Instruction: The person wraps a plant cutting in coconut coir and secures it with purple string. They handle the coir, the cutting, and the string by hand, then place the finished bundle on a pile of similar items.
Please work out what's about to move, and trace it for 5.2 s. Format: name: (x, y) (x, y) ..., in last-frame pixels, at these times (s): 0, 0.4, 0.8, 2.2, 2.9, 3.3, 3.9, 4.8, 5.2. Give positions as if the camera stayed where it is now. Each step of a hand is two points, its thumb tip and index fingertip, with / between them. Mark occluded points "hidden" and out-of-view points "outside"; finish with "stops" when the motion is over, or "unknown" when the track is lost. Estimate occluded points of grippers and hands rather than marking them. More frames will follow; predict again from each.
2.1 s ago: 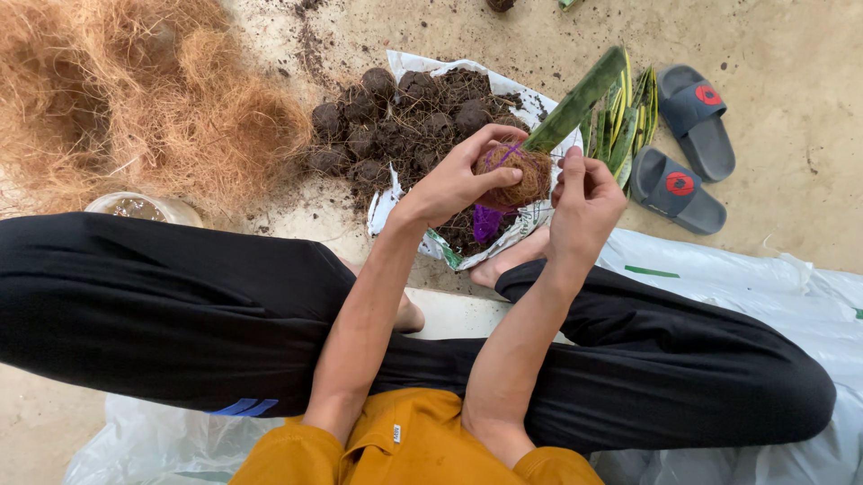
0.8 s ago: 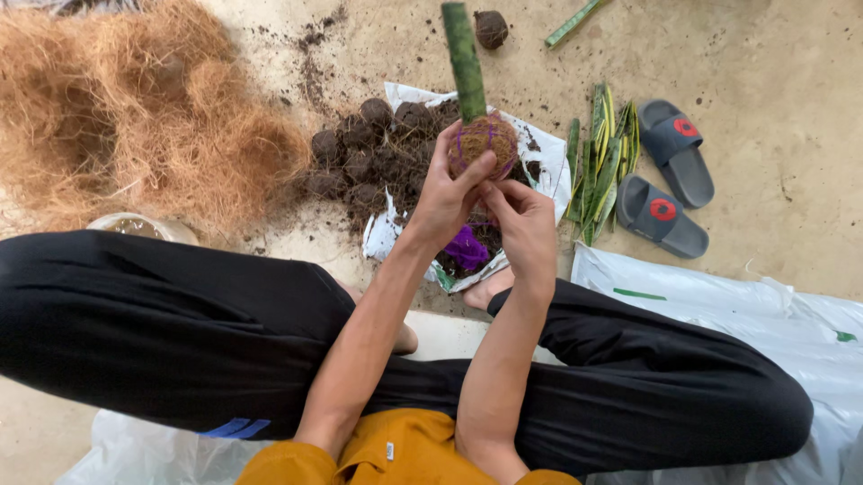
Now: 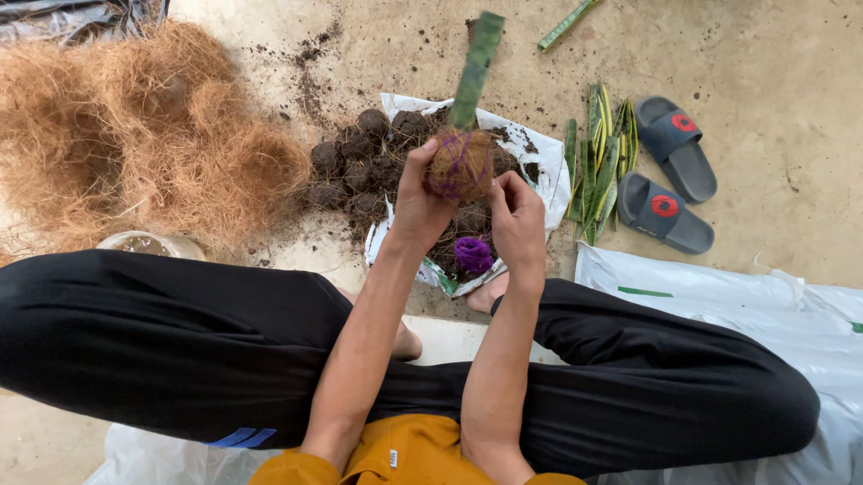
coir-wrapped ball with green leaf cutting: (460, 164) (476, 179) (477, 200) (473, 178) (477, 157) (465, 153) (476, 159) stops
bundle of purple string: (472, 255) (469, 250) (480, 253) (483, 236) (465, 233) hidden hidden (403, 195) (392, 209)
left hand: (431, 138)/(465, 132) (472, 170)/(483, 154) (495, 215)/(492, 167) (491, 205)/(484, 156) (486, 159)/(475, 136) (467, 152)/(472, 136) (474, 162)/(485, 156) (485, 166)/(470, 130) (488, 178)/(466, 146)
right hand: (490, 177)/(489, 197) (507, 172)/(496, 186) (515, 173)/(512, 203) (518, 178)/(506, 197) (491, 179)/(479, 201) (484, 182)/(469, 185) (500, 192)/(498, 214) (522, 179)/(512, 201) (478, 202)/(479, 204)

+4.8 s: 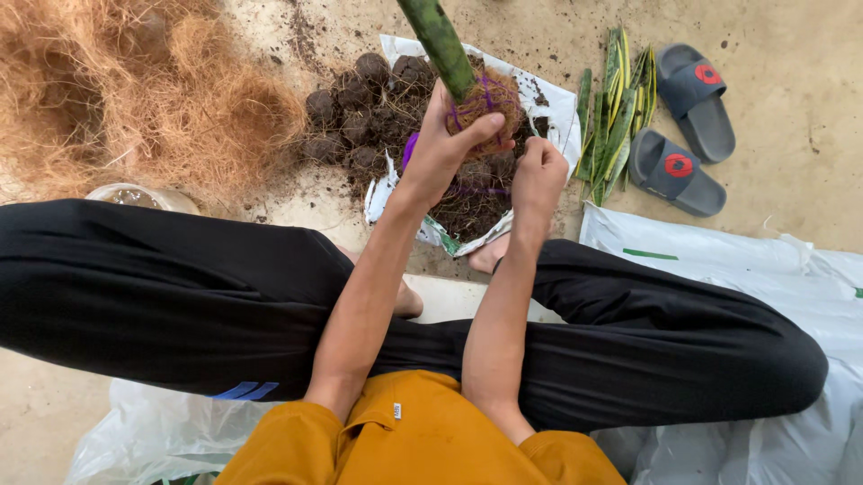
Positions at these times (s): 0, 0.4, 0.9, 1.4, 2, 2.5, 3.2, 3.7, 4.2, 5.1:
coir-wrapped ball with green leaf cutting: (487, 108) (486, 113) (501, 129) (492, 166) (491, 164) (495, 161) (493, 145) (486, 132) (480, 135) (446, 113)
bundle of purple string: (410, 152) (395, 166) stops
left hand: (499, 119)/(484, 79) (502, 133)/(478, 97) (525, 163)/(489, 94) (496, 147)/(504, 128) (503, 136)/(508, 124) (494, 141)/(511, 137) (485, 112)/(504, 112) (463, 111)/(483, 110) (446, 97)/(469, 102) (403, 66)/(416, 67)
right hand: (535, 137)/(524, 161) (488, 162)/(489, 164) (545, 116)/(516, 99) (579, 124)/(507, 115) (576, 128)/(509, 120) (532, 126)/(504, 128) (547, 109)/(488, 121) (518, 111)/(482, 126) (520, 120)/(476, 112) (468, 85)/(445, 88)

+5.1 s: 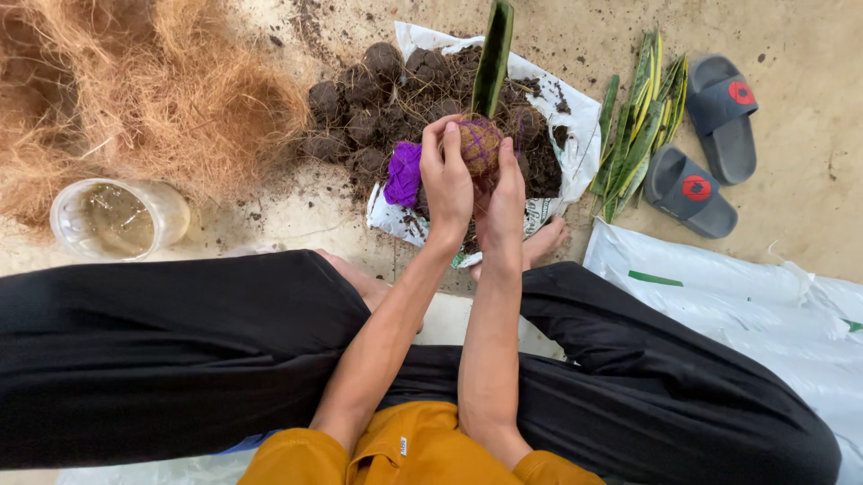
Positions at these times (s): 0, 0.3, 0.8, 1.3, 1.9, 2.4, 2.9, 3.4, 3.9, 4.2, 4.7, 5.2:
coir-wrapped ball with green leaf cutting: (476, 145) (463, 122) (447, 32) outside outside stops
dark soil ball: hidden hidden hidden hidden hidden hidden hidden hidden (545, 128) (597, 138) (518, 186) (511, 174)
left hand: (449, 126)/(460, 121) (439, 94)/(445, 86) outside outside outside (503, 87)/(507, 68) (512, 127)/(519, 94) (508, 149)/(508, 94) (574, 134)/(514, 105) (624, 157)/(568, 107) (531, 216)/(520, 164) (521, 199)/(513, 157)
right hand: (512, 146)/(485, 141) (496, 121)/(479, 118) (478, 8)/(463, 21) outside outside (521, 103)/(528, 89) (549, 152)/(551, 137) (543, 137)/(547, 128) (579, 141)/(603, 138) (650, 170)/(596, 151) (541, 187)/(516, 194) (530, 176)/(514, 180)

